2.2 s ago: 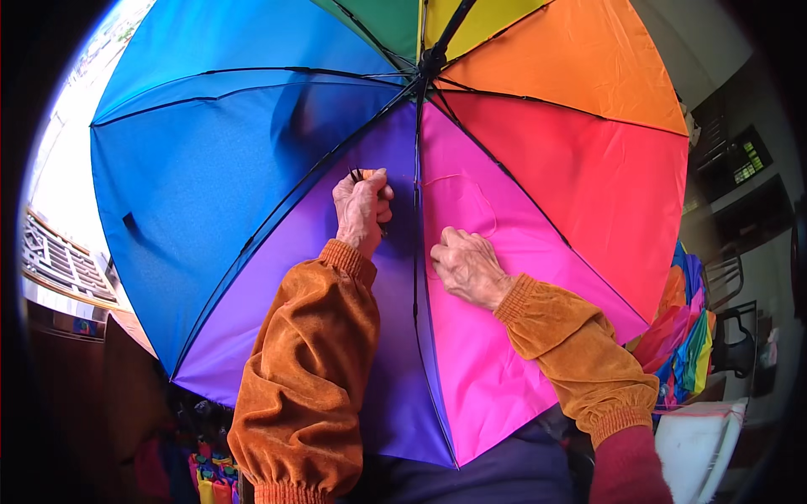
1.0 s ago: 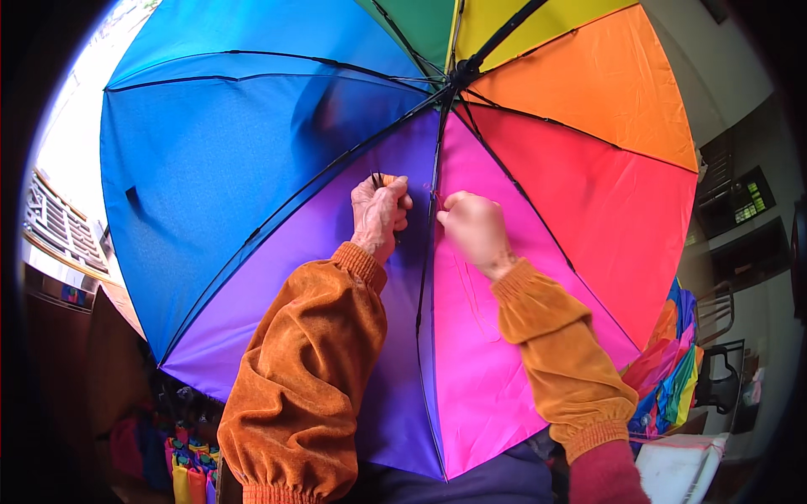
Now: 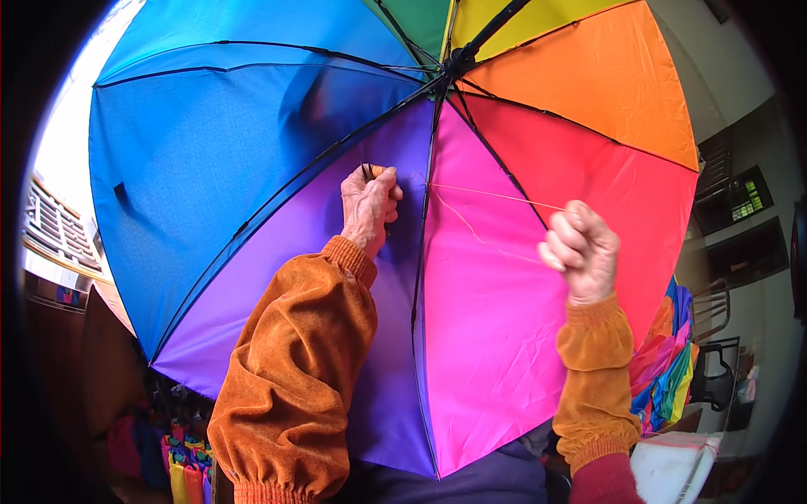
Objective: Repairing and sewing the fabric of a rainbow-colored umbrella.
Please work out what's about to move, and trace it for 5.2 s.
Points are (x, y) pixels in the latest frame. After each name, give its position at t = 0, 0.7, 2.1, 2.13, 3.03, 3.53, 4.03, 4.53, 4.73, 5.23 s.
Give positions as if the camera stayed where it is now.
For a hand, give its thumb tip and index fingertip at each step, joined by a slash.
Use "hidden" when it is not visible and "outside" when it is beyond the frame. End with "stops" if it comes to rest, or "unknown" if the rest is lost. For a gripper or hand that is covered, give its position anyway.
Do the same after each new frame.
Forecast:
small black thread snips: (371, 176) hidden hidden hidden (434, 239) hidden hidden hidden (410, 192) (388, 184)
sewing needle with pink thread: (562, 210) (529, 192) (432, 201) (432, 201) (441, 173) (452, 163) hidden hidden (650, 150) (434, 192)
left hand: (393, 169)/(388, 179) (403, 170)/(399, 182) (403, 168)/(393, 180) (397, 166)/(387, 178) (450, 251)/(441, 268) (441, 216)/(424, 233) (446, 212)/(424, 223) (448, 177)/(438, 183) (425, 175)/(421, 182) (418, 176)/(412, 188)
right hand: (585, 207)/(586, 229) (532, 194)/(531, 189) (431, 203)/(440, 211) (432, 204)/(441, 210) (449, 167)/(439, 173) (463, 156)/(456, 157) unknown

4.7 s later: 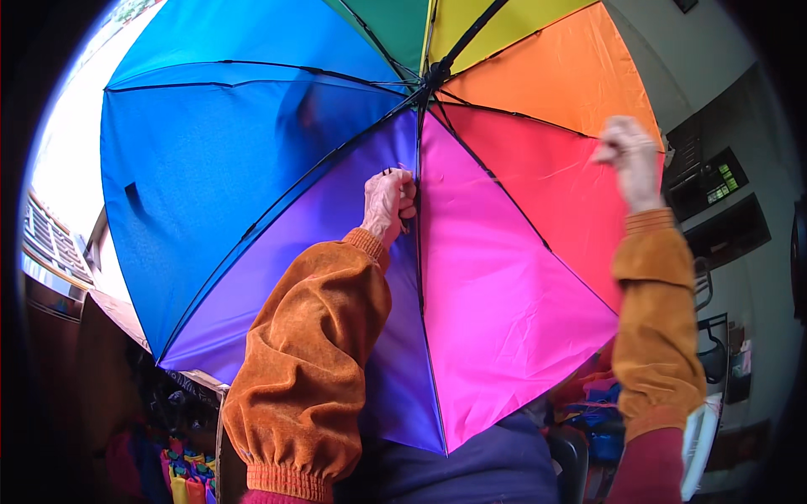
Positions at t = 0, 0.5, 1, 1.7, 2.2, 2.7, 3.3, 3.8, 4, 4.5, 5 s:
small black thread snips: (396, 192) (377, 185) (392, 188) (399, 216) hidden hidden hidden (381, 179) (378, 179) (375, 180) (384, 182)
sewing needle with pink thread: (603, 136) (417, 191) (416, 179) (534, 124) (659, 147) (700, 164) (747, 159) (415, 190) (412, 187) (413, 191) (416, 178)
right hand: (609, 130)/(607, 125) (425, 197)/(425, 194) (428, 191)/(421, 181) (549, 117)/(545, 116) (675, 144)/(680, 161) (708, 159)/(713, 178) (760, 153)/(761, 163) (426, 192)/(427, 197) (426, 189)/(428, 193) (425, 195)/(427, 196) (425, 188)/(421, 186)

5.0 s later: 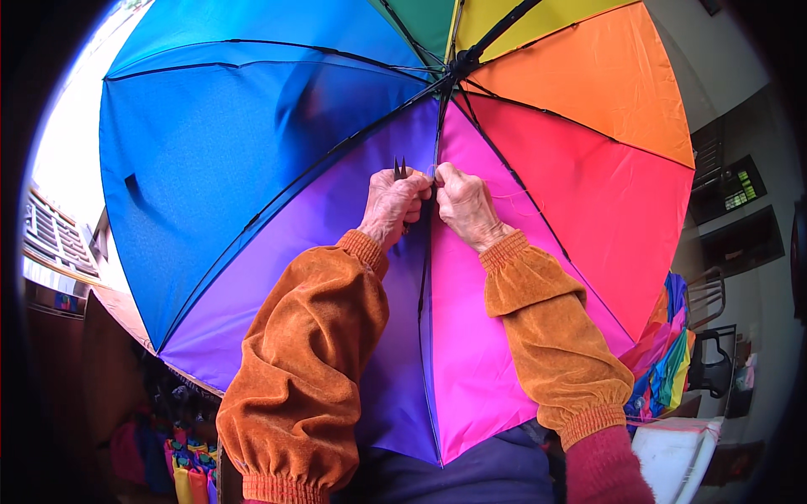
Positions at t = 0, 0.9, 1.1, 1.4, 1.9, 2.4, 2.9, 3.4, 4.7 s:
open rainbow umbrella: (435, 139) (436, 139) (436, 138) (436, 138) (436, 128) (437, 127) (440, 126) (454, 132) (466, 139)
sewing needle with pink thread: (435, 173) (719, 254) (684, 246) (484, 179) (426, 164) (422, 166) (427, 168) (435, 166) (395, 147)
left hand: (427, 179)/(425, 186) (430, 179)/(427, 186) (415, 170)/(420, 186) (410, 172)/(412, 177) (424, 183)/(418, 179) (418, 175)/(416, 174) (415, 177)/(415, 170) (419, 168)/(417, 163) (418, 167)/(411, 162)
right hand: (445, 184)/(440, 181) (731, 249)/(730, 261) (690, 242)/(690, 241) (482, 197)/(477, 187) (428, 156)/(426, 164) (425, 157)/(420, 164) (433, 168)/(428, 176) (441, 166)/(431, 172) (406, 159)/(406, 156)

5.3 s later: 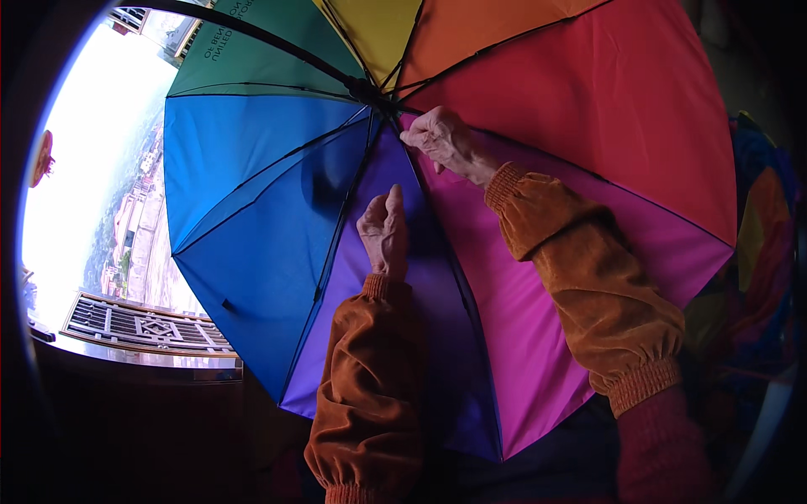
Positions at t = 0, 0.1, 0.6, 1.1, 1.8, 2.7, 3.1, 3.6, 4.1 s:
open rainbow umbrella: (403, 149) (403, 149) (396, 163) (388, 160) (387, 169) (377, 186) (388, 205) (398, 211) (394, 212)
small black thread snips: hidden hidden hidden (451, 286) (450, 278) (455, 276) (456, 307) (451, 316) (455, 315)
sewing needle with pink thread: (403, 136) (441, 111) (523, 95) (498, 122) (477, 258) (500, 292) (474, 267) (470, 278) (460, 272)
left hand: (393, 195)/(396, 204) (437, 223)/(430, 240) (467, 285)/(457, 288) (467, 283)/(472, 295) (470, 273)/(468, 283) (468, 274)/(467, 270) (457, 280)/(457, 277) (447, 283)/(451, 279) (450, 275)/(454, 276)
right hand: (405, 142)/(405, 151) (440, 120)/(437, 125) (518, 97)/(518, 98) (501, 114)/(501, 118) (487, 258)/(488, 260) (503, 292)/(506, 294) (479, 265)/(485, 265) (485, 276)/(487, 276) (472, 272)/(465, 277)

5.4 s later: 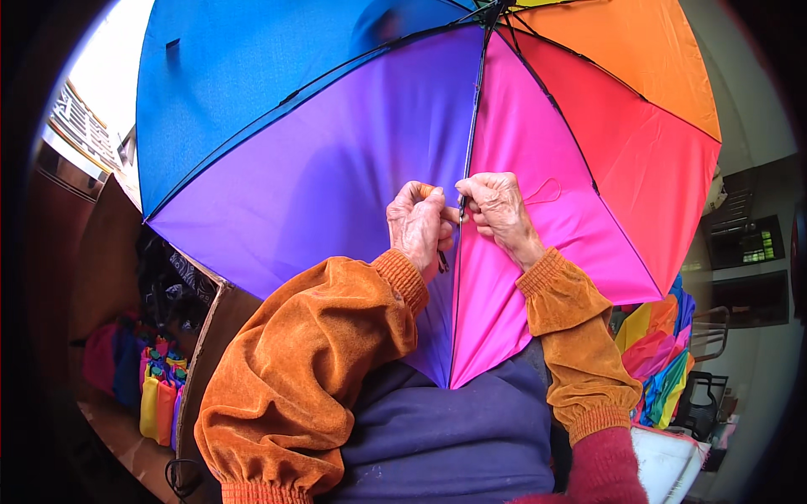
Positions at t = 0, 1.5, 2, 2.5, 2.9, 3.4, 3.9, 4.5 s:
small black thread snips: (439, 249) (430, 239) (419, 243) (418, 242) (431, 249) (438, 255) stops
sewing needle with pink thread: (459, 193) (731, 262) (474, 199) (456, 208) (451, 189) (457, 193) stops
left hand: (440, 190)/(437, 195) (449, 199)/(450, 204) (437, 199)/(440, 203) stops
right hand: (464, 181)/(469, 203) (729, 246)/(730, 244) (488, 205)/(490, 210) (477, 219)/(474, 218) (462, 188)/(469, 195) (460, 185)/(475, 208) stops

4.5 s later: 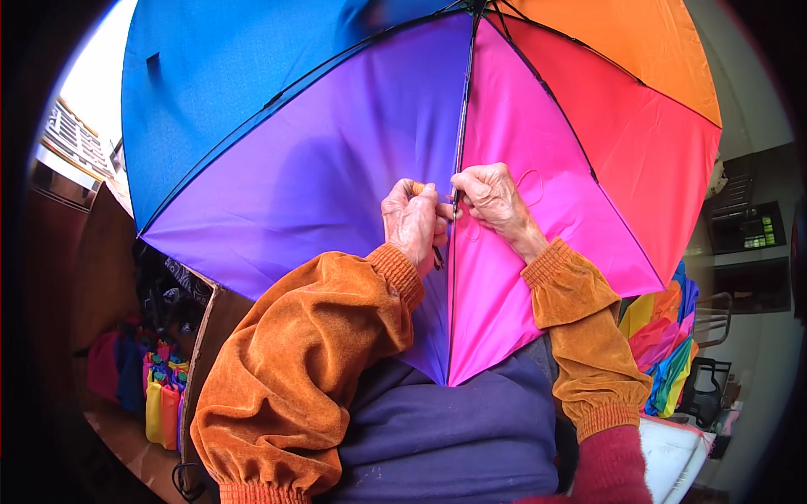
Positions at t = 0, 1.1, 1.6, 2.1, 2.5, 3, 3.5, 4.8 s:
open rainbow umbrella: (456, 91) (463, 92) (464, 95) (466, 89) (461, 86) (466, 84) stops
small black thread snips: (435, 249) (420, 236) (411, 234) (420, 238) (426, 241) (432, 244) (422, 239) hidden
sewing needle with pink thread: (454, 188) (462, 203) (452, 197) (478, 165) (550, 205) (537, 166) (446, 159) (719, 54)
left hand: (432, 184)/(429, 192) (437, 189)/(437, 193) (425, 191)/(430, 192) (434, 183)/(436, 187) (428, 181)/(425, 186) (437, 181)/(433, 186) (432, 181)/(429, 186) (463, 178)/(455, 183)
right hand: (455, 176)/(463, 198) (469, 206)/(474, 205) (467, 213)/(465, 207) (482, 178)/(485, 177) (558, 200)/(553, 206) (537, 172)/(535, 165) (440, 166)/(443, 166) unknown

